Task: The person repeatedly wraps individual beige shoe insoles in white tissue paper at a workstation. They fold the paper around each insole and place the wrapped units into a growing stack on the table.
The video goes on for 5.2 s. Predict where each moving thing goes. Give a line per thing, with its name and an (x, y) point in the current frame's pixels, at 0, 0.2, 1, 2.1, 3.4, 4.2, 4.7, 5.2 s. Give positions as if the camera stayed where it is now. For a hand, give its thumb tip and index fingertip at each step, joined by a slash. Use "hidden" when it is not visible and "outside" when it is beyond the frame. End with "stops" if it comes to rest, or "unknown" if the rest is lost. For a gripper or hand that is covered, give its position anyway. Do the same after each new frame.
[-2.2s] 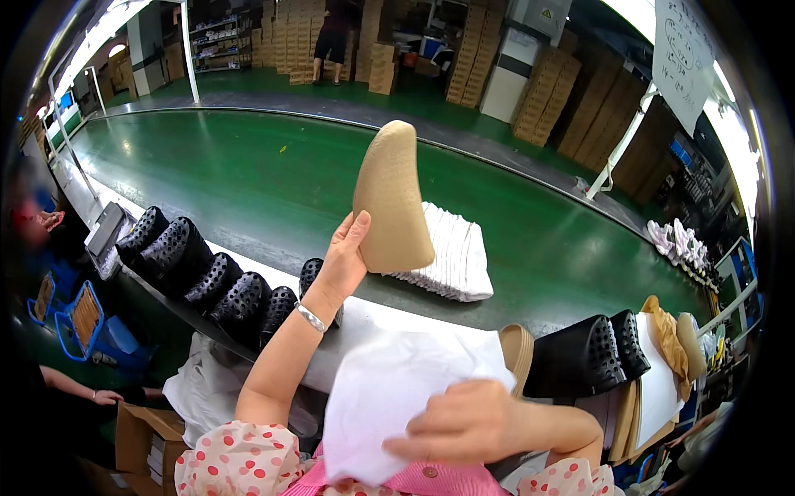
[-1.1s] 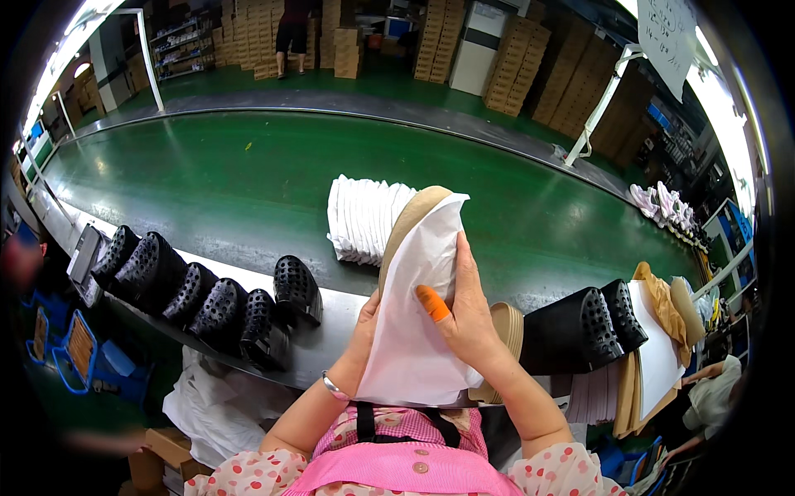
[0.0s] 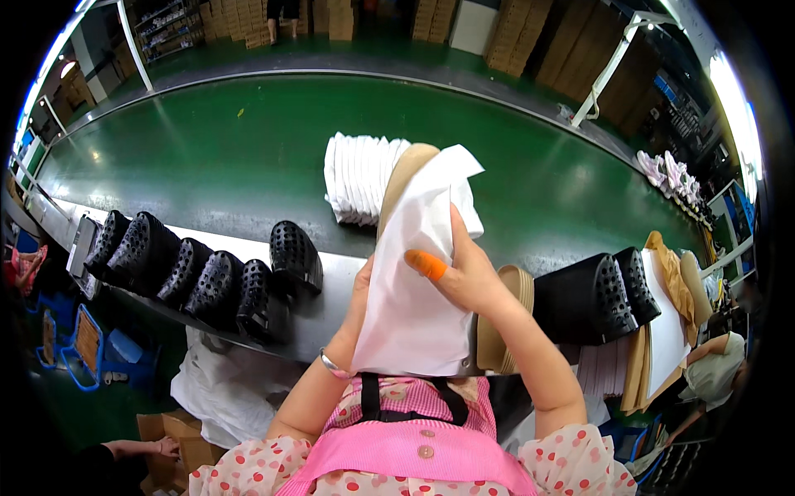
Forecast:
beige shoe insole: (402, 177) (395, 166) (449, 175) hidden hidden hidden hidden hidden
white tissue paper sheet: (416, 273) (407, 284) (435, 278) (378, 298) (420, 349) (430, 302) (426, 309) (419, 312)
left hand: (393, 260)/(404, 241) (375, 267)/(397, 262) (388, 261)/(383, 252) (408, 222)/(392, 169) (417, 276)/(432, 275) (399, 255)/(423, 258) (391, 266)/(419, 260) (388, 291)/(417, 280)
right hand: (412, 259)/(450, 207) (406, 264)/(437, 218) (459, 238)/(467, 215) (383, 296)/(424, 238) (433, 277)/(434, 248) (502, 215)/(472, 211) (483, 234)/(444, 225) (458, 245)/(449, 228)

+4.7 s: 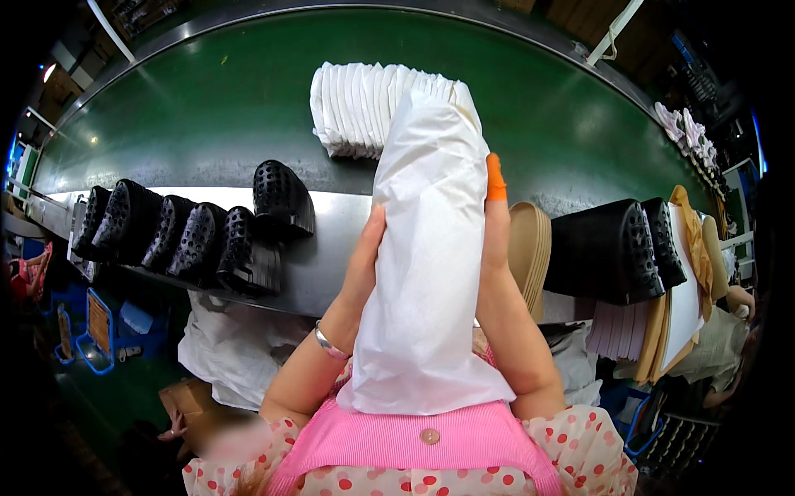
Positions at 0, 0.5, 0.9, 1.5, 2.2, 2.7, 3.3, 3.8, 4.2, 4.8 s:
beige shoe insole: hidden hidden hidden hidden hidden hidden hidden (292, 118) (405, 134) (375, 207)
white tissue paper sheet: (426, 254) (417, 260) (362, 202) (357, 178) (353, 177) (352, 176) (400, 179) (355, 215) (401, 218) (392, 276)
left hand: (377, 205)/(413, 194) (374, 238)/(411, 219) (339, 191)/(365, 173) (321, 157)/(339, 144) (308, 163)/(340, 142) (300, 177)/(335, 141) (339, 180)/(380, 167) (346, 225)/(365, 208) (334, 221)/(359, 199) (353, 237)/(342, 219)
right hand: (489, 159)/(440, 150) (460, 173)/(447, 154) (399, 281)/(413, 208) (428, 230)/(441, 197) (405, 245)/(411, 224) (414, 264)/(413, 234) (438, 263)/(425, 237) (452, 242)/(427, 229) (465, 224)/(427, 232) (452, 271)/(426, 280)

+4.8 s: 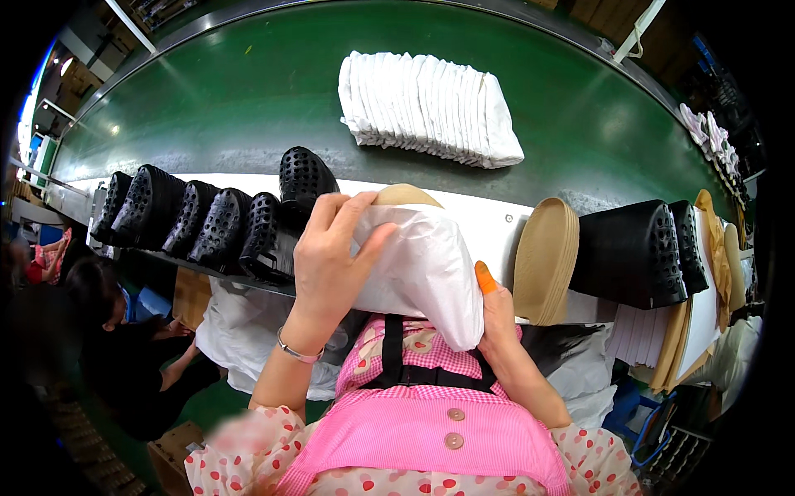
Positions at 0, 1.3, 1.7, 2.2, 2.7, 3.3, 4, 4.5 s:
beige shoe insole: (405, 196) (437, 224) hidden hidden hidden hidden hidden hidden
white tissue paper sheet: (420, 267) (435, 298) (437, 299) (431, 300) (441, 291) (452, 271) (404, 239) (393, 212)
left hand: (382, 226)/(371, 207) (443, 200)/(427, 196) (452, 216)/(424, 236) (443, 193)/(417, 230) (420, 208)/(416, 191) (426, 223)/(435, 223) (358, 196)/(402, 200) (357, 202)/(370, 200)
right hand: (480, 265)/(453, 273) (452, 239)/(432, 235) (484, 222)/(453, 232) (451, 267)/(456, 238) (473, 238)/(466, 248) (492, 213)/(473, 215) (442, 298)/(433, 300) (400, 314)/(434, 230)

